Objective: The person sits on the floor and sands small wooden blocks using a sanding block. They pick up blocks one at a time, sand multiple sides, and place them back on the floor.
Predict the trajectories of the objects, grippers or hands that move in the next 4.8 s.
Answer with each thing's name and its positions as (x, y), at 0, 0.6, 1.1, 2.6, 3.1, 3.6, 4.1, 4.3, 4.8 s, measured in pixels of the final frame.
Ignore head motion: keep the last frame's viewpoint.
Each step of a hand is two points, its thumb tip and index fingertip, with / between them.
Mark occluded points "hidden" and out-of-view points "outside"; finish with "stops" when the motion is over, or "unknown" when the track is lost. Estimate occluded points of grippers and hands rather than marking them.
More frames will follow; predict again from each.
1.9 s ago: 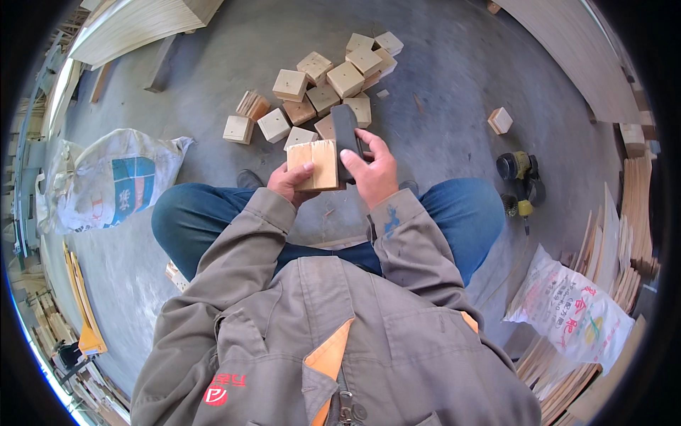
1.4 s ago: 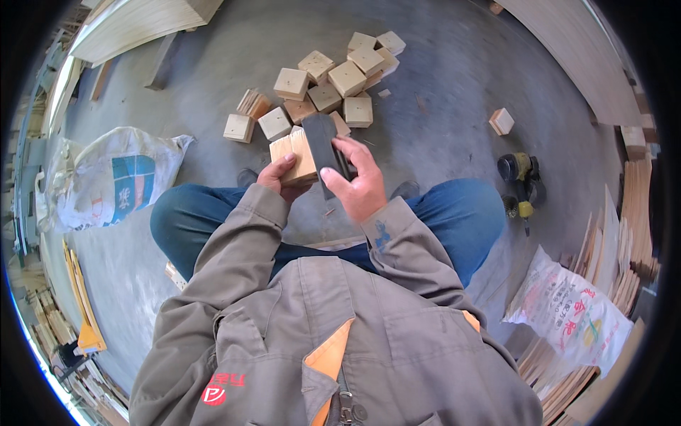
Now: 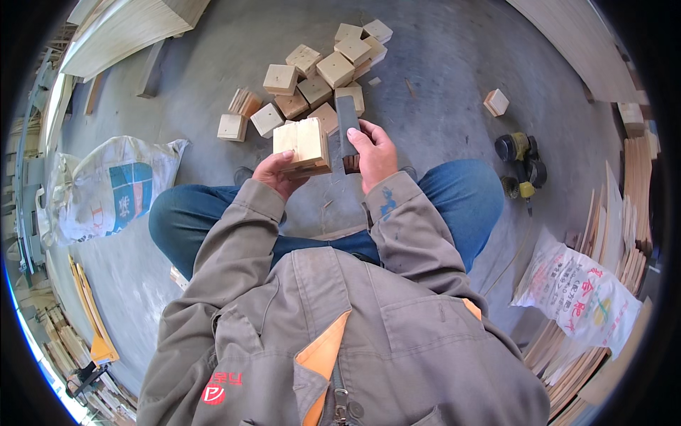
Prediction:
dark gray sanding block: (348, 130) (310, 139) (325, 138) (345, 123) (356, 132) (360, 138) (332, 143) (369, 131) (336, 138)
layered wooden block with brown marks: (302, 148) (290, 148) (298, 151) (309, 153) (315, 154) (311, 153) (309, 165) stops
left hand: (288, 152)/(296, 144) (302, 160)/(295, 142) (300, 161)/(296, 148) (311, 174)/(289, 135) (313, 180)/(287, 137) (308, 181)/(284, 135) (300, 183)/(298, 146) stops
right hand: (353, 130)/(352, 121) (317, 169)/(316, 139) (328, 161)/(331, 134) (347, 144)/(355, 121) (357, 143)/(364, 127) (361, 147)/(369, 131) (340, 166)/(341, 142) (363, 152)/(369, 131) (338, 163)/(343, 138)

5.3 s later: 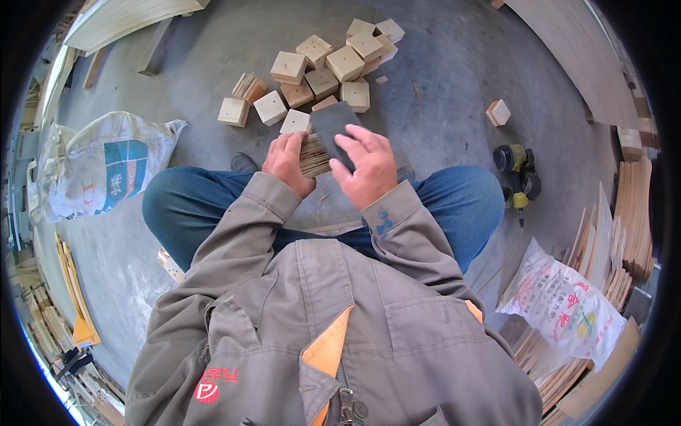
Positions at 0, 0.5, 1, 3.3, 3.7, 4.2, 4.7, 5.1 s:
dark gray sanding block: (337, 132) (347, 132) (359, 126) (363, 127) (356, 132) (359, 142) (375, 127) (362, 132)
layered wooden block with brown marks: (313, 155) (319, 156) (324, 160) (324, 159) (325, 160) (330, 165) (328, 155) (328, 140)
left hand: (309, 172)/(307, 134) (309, 173)/(310, 135) (311, 174)/(317, 139) (313, 178)/(316, 139) (309, 174)/(321, 141) (314, 179)/(334, 151) (316, 176)/(328, 143) (326, 172)/(322, 132)
right hand: (340, 160)/(343, 136) (347, 157)/(352, 134) (355, 147)/(362, 125) (360, 154)/(365, 131) (363, 151)/(367, 131) (367, 154)/(370, 141) (383, 130)/(383, 125) (374, 129)/(368, 124)

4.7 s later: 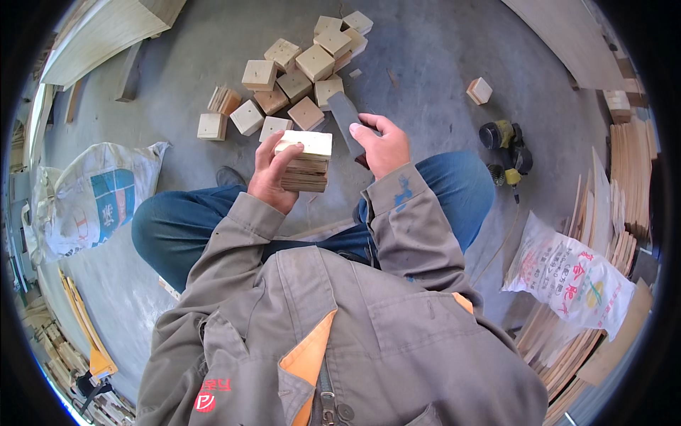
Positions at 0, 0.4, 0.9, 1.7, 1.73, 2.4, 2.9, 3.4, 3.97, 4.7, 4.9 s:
dark gray sanding block: (348, 125) (336, 131) (322, 126) (308, 139) (308, 137) (331, 112) (308, 142) (307, 140) (321, 118) (332, 110) (310, 126)
layered wooden block with brown marks: (304, 160) (301, 145) (294, 144) (277, 146) (278, 146) (299, 152) (277, 142) (273, 140) (289, 147) (293, 145) (280, 145)
left hand: (296, 182)/(301, 148) (303, 177)/(292, 139) (270, 157)/(255, 129) (274, 149)/(275, 142) (276, 149)/(275, 142) (288, 154)/(288, 147) (273, 146)/(274, 141) (272, 145)/(271, 140) (282, 150)/(281, 144) (282, 148)/(281, 143) (274, 147)/(273, 142)
right hand: (356, 126)/(356, 121) (347, 127)/(341, 122) (336, 127)/(330, 119) (311, 168)/(311, 136) (311, 165)/(311, 133) (327, 135)/(333, 108) (313, 172)/(312, 142) (312, 172)/(308, 142) (320, 149)/(321, 120) (331, 137)/(338, 108) (312, 158)/(312, 128)

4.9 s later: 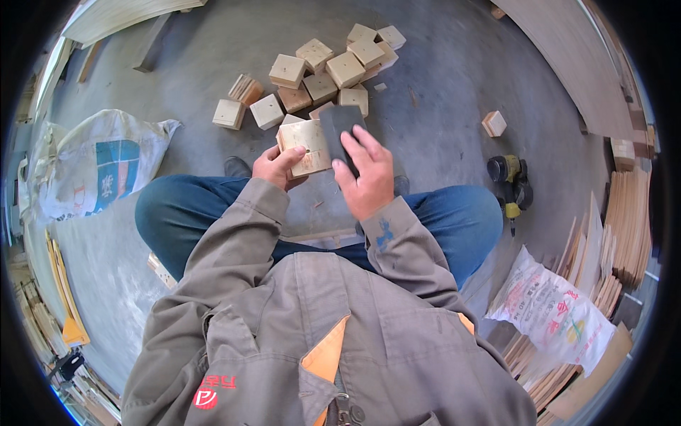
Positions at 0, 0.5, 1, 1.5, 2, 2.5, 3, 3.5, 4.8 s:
dark gray sanding block: (343, 135) (346, 144) (342, 145) (335, 150) (333, 155) (377, 130) (346, 156) (343, 155) (375, 139)
layered wooden block with brown marks: (304, 147) (301, 145) (301, 144) (295, 140) (296, 141) (316, 149) (304, 142) (299, 141) (323, 154)
left hand: (300, 148)/(296, 142) (295, 145)/(294, 141) (295, 145)/(294, 141) (291, 144)/(290, 140) (291, 144)/(290, 140) (304, 151)/(306, 144) (296, 145)/(295, 138) (297, 148)/(293, 135) (322, 177)/(310, 132)
right hand: (339, 167)/(345, 138) (343, 173)/(347, 145) (340, 177)/(344, 148) (337, 181)/(339, 152) (334, 188)/(335, 160) (377, 139)/(385, 122) (352, 165)/(355, 143) (348, 163)/(352, 142) (374, 144)/(383, 130)

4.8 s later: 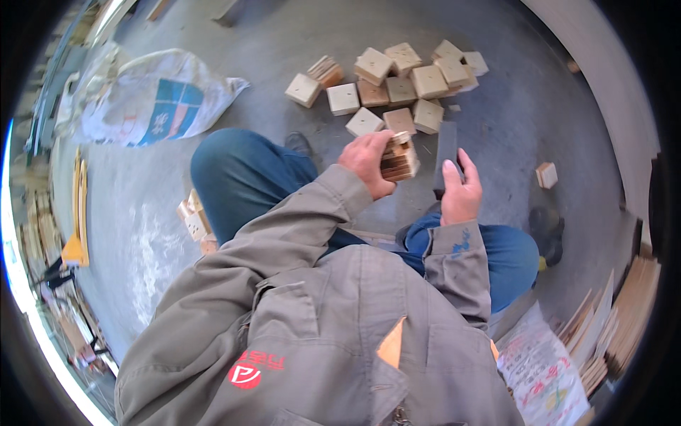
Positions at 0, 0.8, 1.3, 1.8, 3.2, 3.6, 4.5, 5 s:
dark gray sanding block: (447, 158) (446, 164) (441, 168) (429, 172) (499, 168) stops
layered wooden block with brown marks: (398, 157) (175, 168) (198, 192) (201, 200) hidden hidden hidden hidden
pale layered wooden block: (364, 124) (364, 124) (364, 124) (364, 124) (364, 124) (370, 129) (365, 138) (394, 113)
left hand: (390, 178)/(391, 132) (175, 168)/(167, 167) (195, 192)/(192, 185) (195, 201)/(194, 190) (356, 138)/(336, 119) (362, 145)/(350, 127) (361, 150)/(344, 129) (381, 127)/(368, 92)
right hand: (446, 162)/(455, 151) (450, 166)/(460, 157) (443, 172)/(453, 162) (431, 175)/(444, 164) (518, 180)/(511, 166) (517, 176)/(510, 166) (509, 177)/(509, 164) (499, 176)/(510, 163)

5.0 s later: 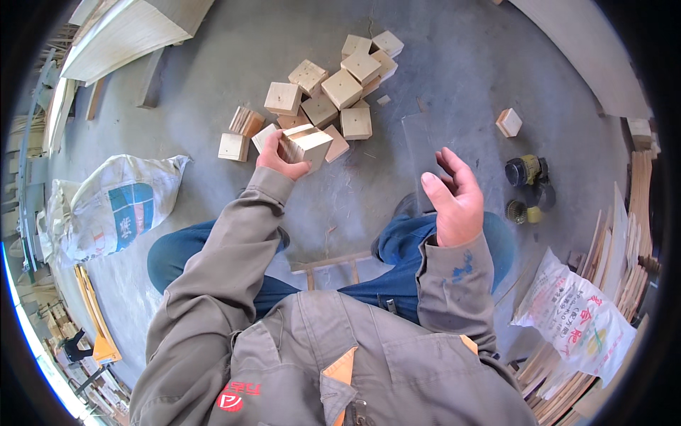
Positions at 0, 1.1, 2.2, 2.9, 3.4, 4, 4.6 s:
dark gray sanding block: (428, 160) (347, 186) (367, 178) (374, 177) (379, 180) (385, 168) (377, 162)
pale layered wooden block: (305, 147) (311, 192) (322, 183) (331, 184) (332, 177) (345, 184) (334, 182)
left hand: (304, 162)/(281, 132) (287, 182)/(309, 174) (270, 173)/(299, 169) (280, 176)/(308, 171) (313, 200)/(305, 168) (319, 213)/(320, 192) (330, 218)/(303, 175)
right hand: (427, 177)/(442, 151) (354, 186)/(352, 167) (378, 168)/(370, 162) (386, 164)/(372, 161) (391, 163)/(373, 157) (400, 159)/(378, 155) (397, 158)/(373, 154)

